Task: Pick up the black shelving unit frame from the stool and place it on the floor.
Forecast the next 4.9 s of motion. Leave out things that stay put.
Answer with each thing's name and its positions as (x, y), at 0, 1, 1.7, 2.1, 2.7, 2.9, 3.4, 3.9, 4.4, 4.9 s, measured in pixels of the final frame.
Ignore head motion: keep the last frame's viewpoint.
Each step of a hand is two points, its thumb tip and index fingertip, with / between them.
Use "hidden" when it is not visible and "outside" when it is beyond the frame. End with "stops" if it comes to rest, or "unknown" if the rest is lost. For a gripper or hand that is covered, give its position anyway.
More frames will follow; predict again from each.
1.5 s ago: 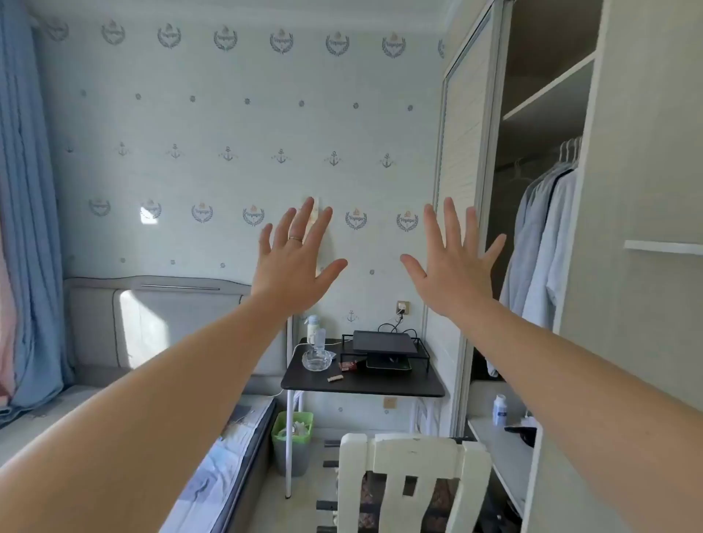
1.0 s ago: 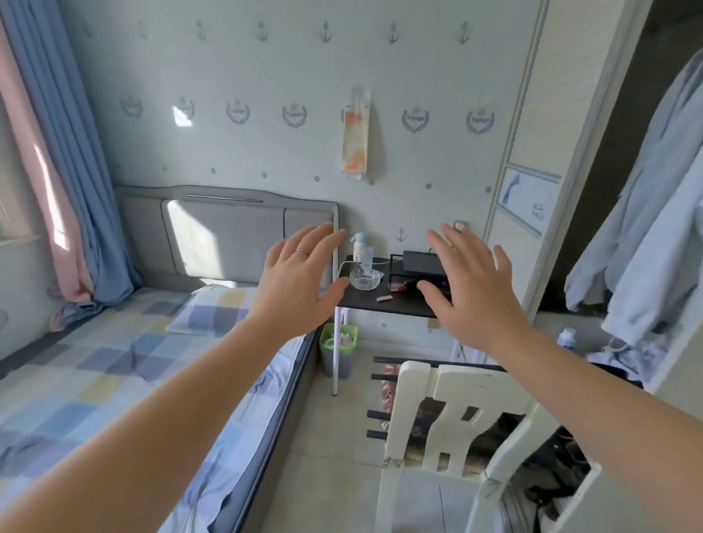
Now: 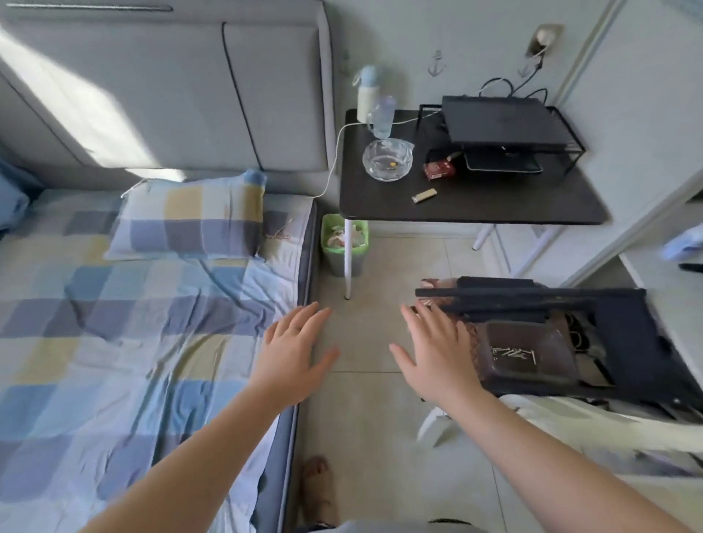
black shelving unit frame: (582, 324) (582, 324) (580, 339) (580, 325) (585, 295) (594, 280) (624, 252) (688, 240) outside hidden
left hand: (336, 346)/(326, 306) (450, 289)/(455, 277) (455, 305)/(451, 301) (483, 295)/(471, 287) (472, 262)/(460, 256) (468, 249)/(456, 243) (460, 245)/(445, 243) (476, 262)/(447, 261) (674, 512)/(599, 464) outside
right hand: (392, 339)/(405, 302) (475, 344)/(496, 351) (469, 365)/(476, 381) (508, 351)/(500, 354) (501, 320)/(488, 321) (499, 303)/(484, 305) (498, 295)/(481, 302) (535, 313)/(513, 330) outside unknown

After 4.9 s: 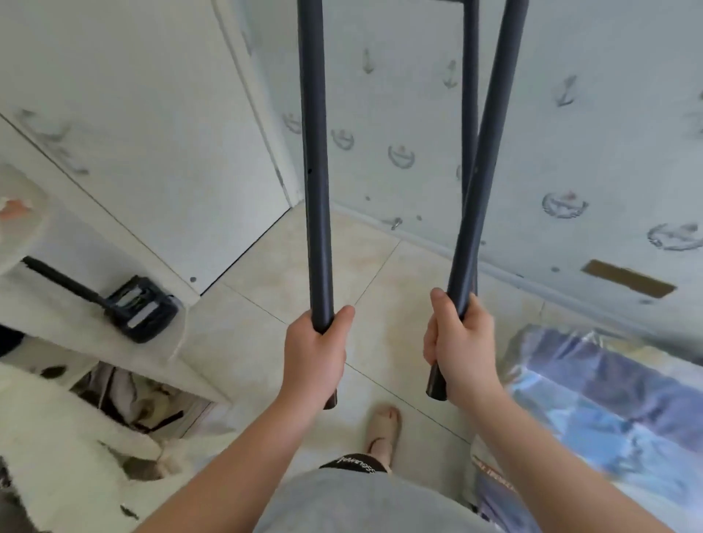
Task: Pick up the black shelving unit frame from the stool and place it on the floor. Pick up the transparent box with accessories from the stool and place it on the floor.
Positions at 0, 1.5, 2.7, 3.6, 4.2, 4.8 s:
black shelving unit frame: (395, 165) (409, 362) (395, 375) stops
left hand: (349, 311)/(329, 337) (367, 321)/(366, 321) (341, 365)/(321, 334) outside outside outside
right hand: (435, 292)/(443, 312) (460, 328)/(462, 333) (383, 355)/(387, 317) outside outside outside

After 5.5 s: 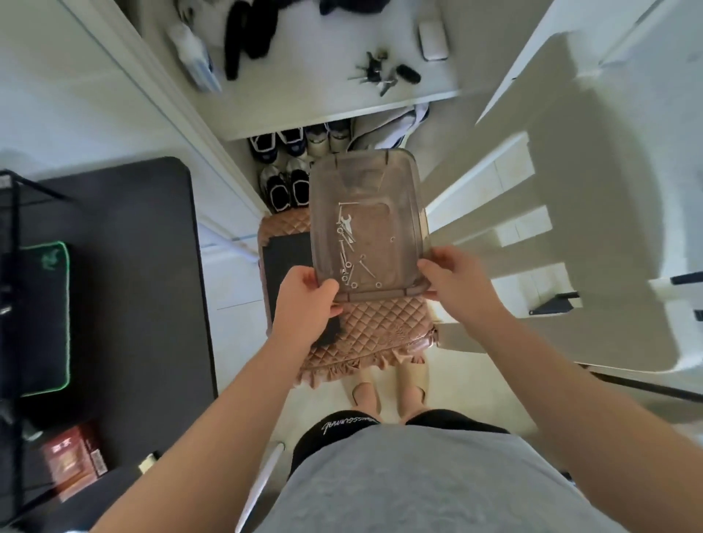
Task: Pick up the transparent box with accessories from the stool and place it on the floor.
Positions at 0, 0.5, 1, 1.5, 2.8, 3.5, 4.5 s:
transparent box with accessories: (368, 225) (530, 91) outside outside (544, 384) (530, 375) (530, 375)
left hand: (328, 283)/(322, 280) (414, 188)/(406, 177) outside outside (521, 361)/(522, 356) (551, 384)/(543, 365) outside
right hand: (420, 260)/(415, 260) (627, 192)/(633, 180) outside outside (558, 417)/(553, 413) (586, 423)/(586, 421) outside

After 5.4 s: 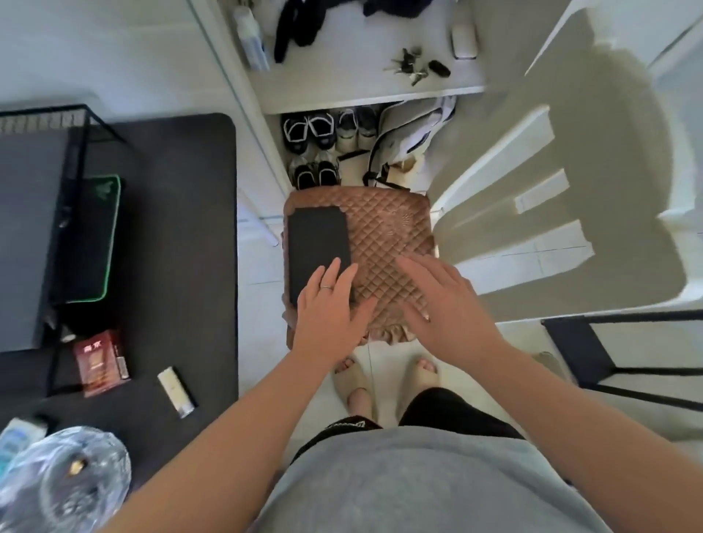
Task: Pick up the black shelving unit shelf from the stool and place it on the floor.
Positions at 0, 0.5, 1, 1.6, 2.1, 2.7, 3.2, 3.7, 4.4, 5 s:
black shelf panel: (319, 251) (319, 251) (322, 254) (345, 288) (407, 185) outside outside (654, 338) (516, 320) (511, 312)
left hand: (370, 296)/(351, 264) (322, 293)/(295, 285) (314, 285)/(294, 285) (340, 308)/(335, 310) (388, 253)/(367, 228) outside outside (648, 348)/(614, 355) (510, 327)/(496, 330) (510, 337)/(499, 335)
right hand: (403, 306)/(400, 261) (351, 297)/(359, 275) (340, 289)/(349, 279) (372, 302)/(381, 296) (452, 243)/(473, 217) outside outside (690, 364)/(680, 357) (530, 331)/(528, 329) (527, 333)/(528, 334)

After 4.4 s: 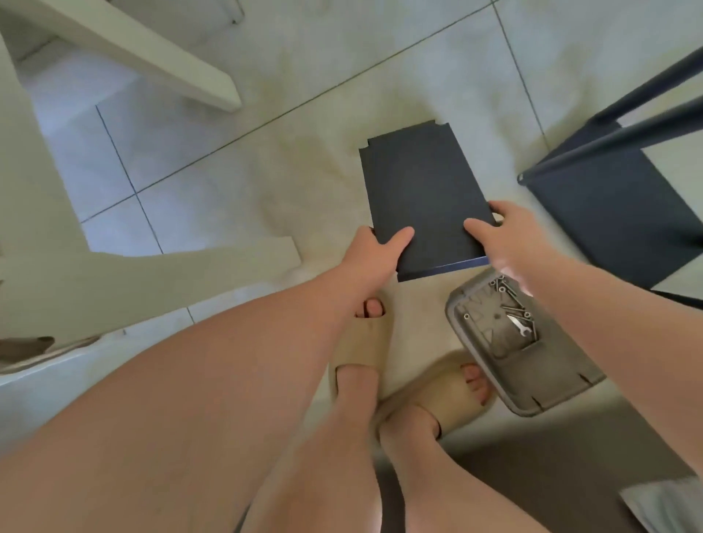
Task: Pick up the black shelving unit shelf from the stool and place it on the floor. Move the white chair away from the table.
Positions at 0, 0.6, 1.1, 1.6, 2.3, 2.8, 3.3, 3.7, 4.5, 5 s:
black shelf panel: (427, 200) (437, 180) (430, 174) stops
white chair with quilted cushion: (77, 264) (77, 264) (77, 264) (77, 264) (77, 264) outside (5, 38) (32, 54) outside outside
left hand: (412, 225)/(389, 239) (437, 240)/(422, 237) (454, 269)/(384, 236) unknown
right hand: (466, 221)/(468, 213) (480, 218)/(487, 217) (530, 267)/(541, 210) unknown

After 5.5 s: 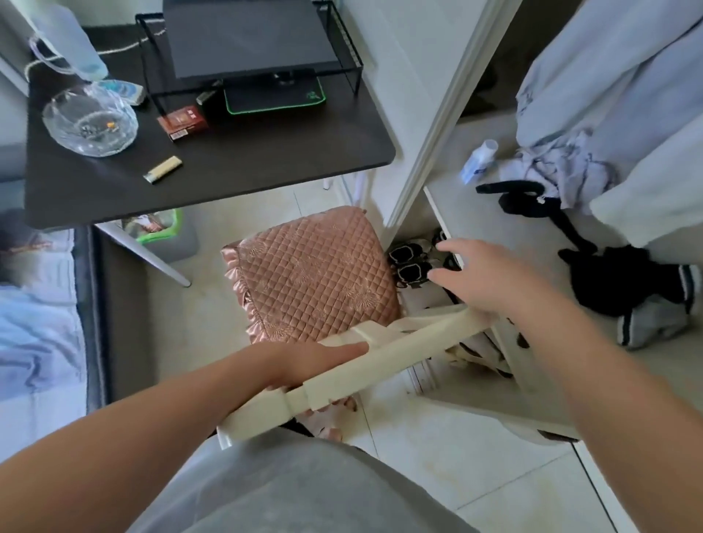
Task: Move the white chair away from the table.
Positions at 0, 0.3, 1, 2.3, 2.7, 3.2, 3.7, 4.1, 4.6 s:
white chair with quilted cushion: (341, 324) (342, 331) (348, 346) (334, 311) (304, 274) (277, 250) (295, 237) (292, 219) (289, 195)
left hand: (367, 343)/(347, 383) (363, 345)/(349, 392) (371, 367)/(352, 406) (322, 327)/(325, 339) (280, 274)/(286, 284) (251, 229)/(251, 235) (265, 214)/(265, 220) (271, 207)/(261, 228) (248, 162)/(238, 182)
right hand: (428, 268)/(433, 241) (392, 305)/(388, 290) (374, 355)/(381, 352) (363, 323)/(368, 330) (321, 269)/(325, 276) (285, 224)/(290, 230) (296, 207)/(302, 215) (301, 198)/(309, 206) (273, 135)/(270, 132)

